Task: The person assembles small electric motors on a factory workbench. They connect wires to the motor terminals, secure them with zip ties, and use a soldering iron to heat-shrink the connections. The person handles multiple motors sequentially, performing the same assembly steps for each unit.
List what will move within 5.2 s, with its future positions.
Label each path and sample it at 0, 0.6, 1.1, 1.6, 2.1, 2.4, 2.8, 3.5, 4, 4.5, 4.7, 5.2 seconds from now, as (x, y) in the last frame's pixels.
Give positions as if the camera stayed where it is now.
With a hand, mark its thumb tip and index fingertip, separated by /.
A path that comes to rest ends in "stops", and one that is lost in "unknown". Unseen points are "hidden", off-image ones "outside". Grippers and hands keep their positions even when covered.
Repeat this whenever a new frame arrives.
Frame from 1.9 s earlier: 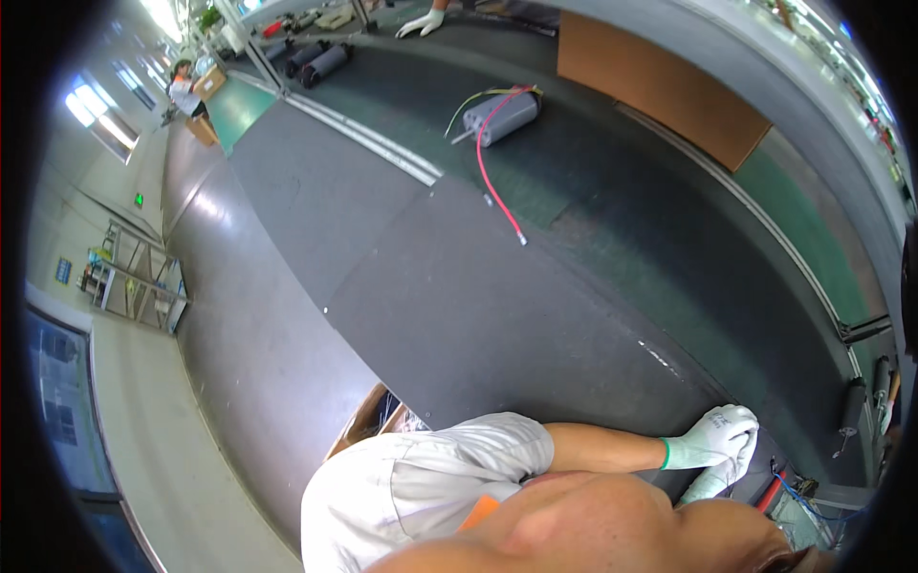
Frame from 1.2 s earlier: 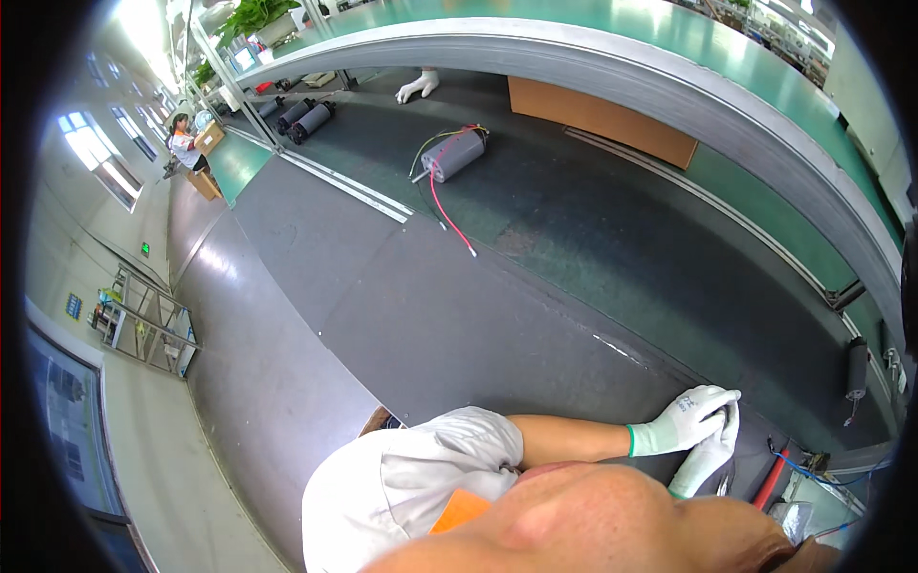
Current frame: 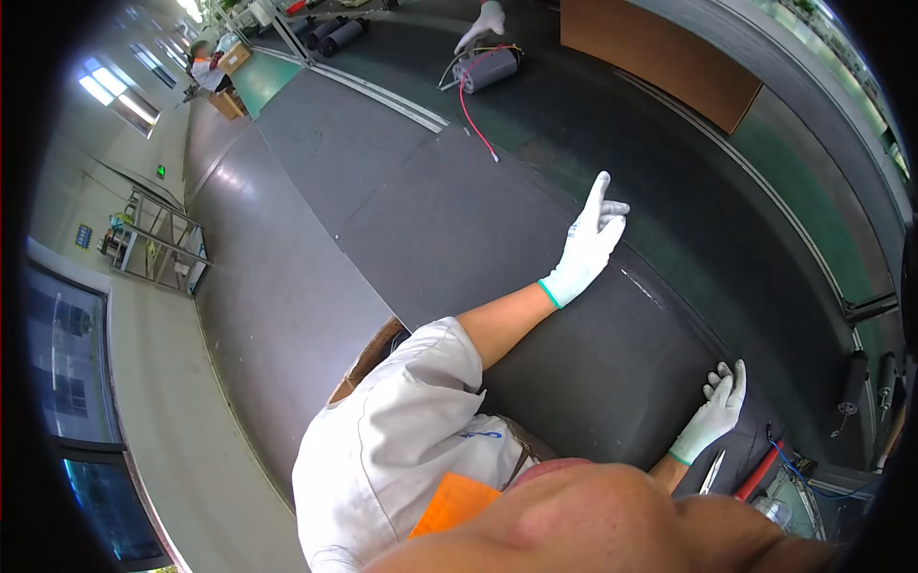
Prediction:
left hand: (620, 218)/(597, 175) (684, 235)/(670, 170) (693, 348)/(701, 346) (655, 178)/(635, 136) (676, 270)/(689, 269) (681, 386)/(697, 381) (677, 385)/(696, 381) stops

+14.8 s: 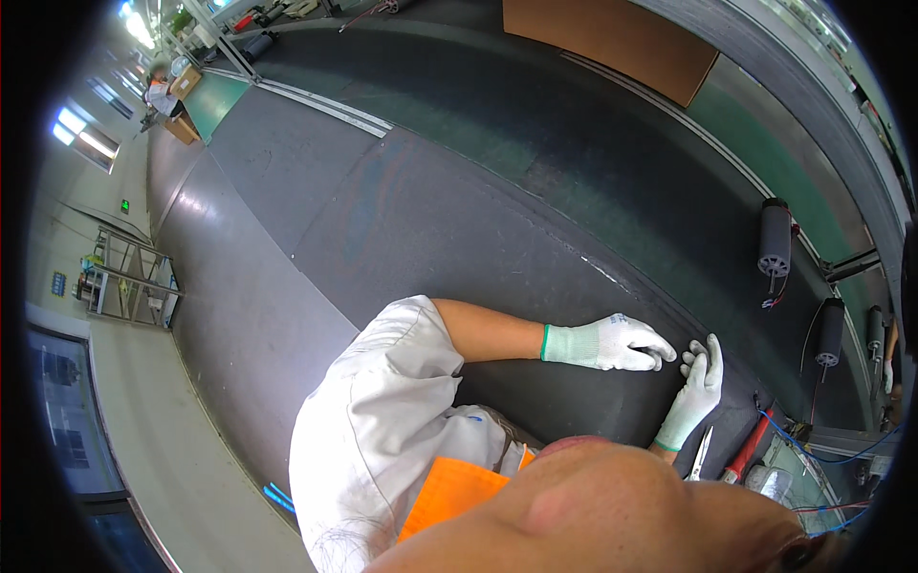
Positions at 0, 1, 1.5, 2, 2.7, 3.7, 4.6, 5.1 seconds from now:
gray motor with bundled wires: (775, 239) (775, 239) (775, 239) (775, 239) (762, 220) (739, 232) (746, 241) (748, 241)
left hand: (653, 366)/(668, 357) (652, 366)/(668, 357) (651, 367)/(668, 358) (650, 366)/(669, 358) (655, 310)/(672, 294) (688, 249)/(696, 230) (730, 278)/(727, 283) (732, 256)/(724, 273)
right hand: (703, 356)/(712, 336) (702, 357)/(712, 337) (703, 359)/(712, 339) (703, 358)/(713, 339) (758, 258)/(783, 240) (717, 256)/(728, 246) (726, 299)/(730, 283) (785, 450)/(786, 448)

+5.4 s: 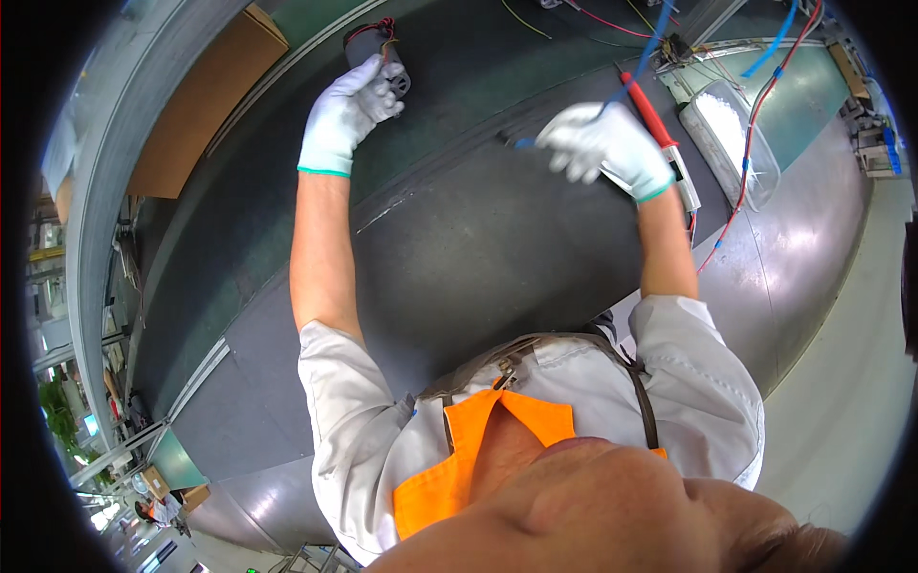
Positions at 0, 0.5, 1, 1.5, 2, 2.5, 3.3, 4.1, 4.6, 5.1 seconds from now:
gray motor with bundled wires: (373, 57) (371, 66) (369, 70) (364, 74) (359, 79) (342, 91) (342, 91) (342, 91) (342, 91) (321, 112)
blue test lead with clip: (567, 127) (548, 106) (537, 91) (533, 88) (522, 92) (492, 103) (494, 85) (477, 96) (498, 90) (528, 108)
red and white soldering-iron-like probe: (663, 138) (663, 138) (663, 138) (663, 138) (663, 138) (663, 138) (515, 113) (512, 112) (646, 119) (646, 119)
left hand: (374, 58)/(399, 69) (432, 69)/(452, 68) (432, 66)/(452, 67) (431, 70)/(449, 67) (427, 78)/(450, 75) (437, 97)/(464, 88) (425, 85)/(450, 69) (407, 96)/(430, 77) (433, 104)/(461, 97) (412, 85)/(411, 101)
right hand: (556, 130)/(547, 137) (498, 109)/(485, 105) (493, 88)/(479, 87) (491, 88)/(476, 87) (474, 92)/(465, 89) (503, 119)/(496, 98) (547, 117)/(534, 99) (543, 122)/(532, 100) (551, 93)/(540, 54) (591, 111)/(564, 111)

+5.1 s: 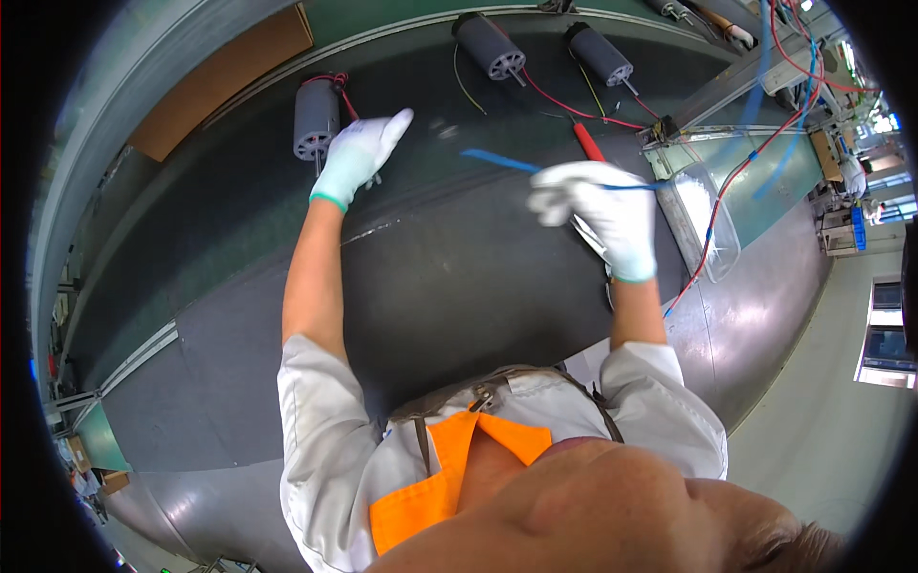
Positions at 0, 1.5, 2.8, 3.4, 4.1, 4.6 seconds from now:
gray motor with bundled wires: (317, 120) (329, 149) stops
gray motor with long loose wires: (489, 46) (444, 271) (463, 324) (476, 330) stops
blue test lead with clip: (509, 162) (662, 149) stops
white zip tie: hidden hidden hidden (544, 292) (443, 265) (477, 261)
left hand: (407, 116)/(400, 131) (433, 227)/(429, 186) (432, 278)/(419, 285) (454, 276)/(423, 310) (434, 272)/(437, 279) (462, 270)/(462, 268)
right hand: (569, 175)/(543, 171) (479, 311)/(457, 275) (692, 179)/(691, 177) (608, 249)/(592, 233) (477, 311)/(468, 294) (496, 261)/(484, 224)

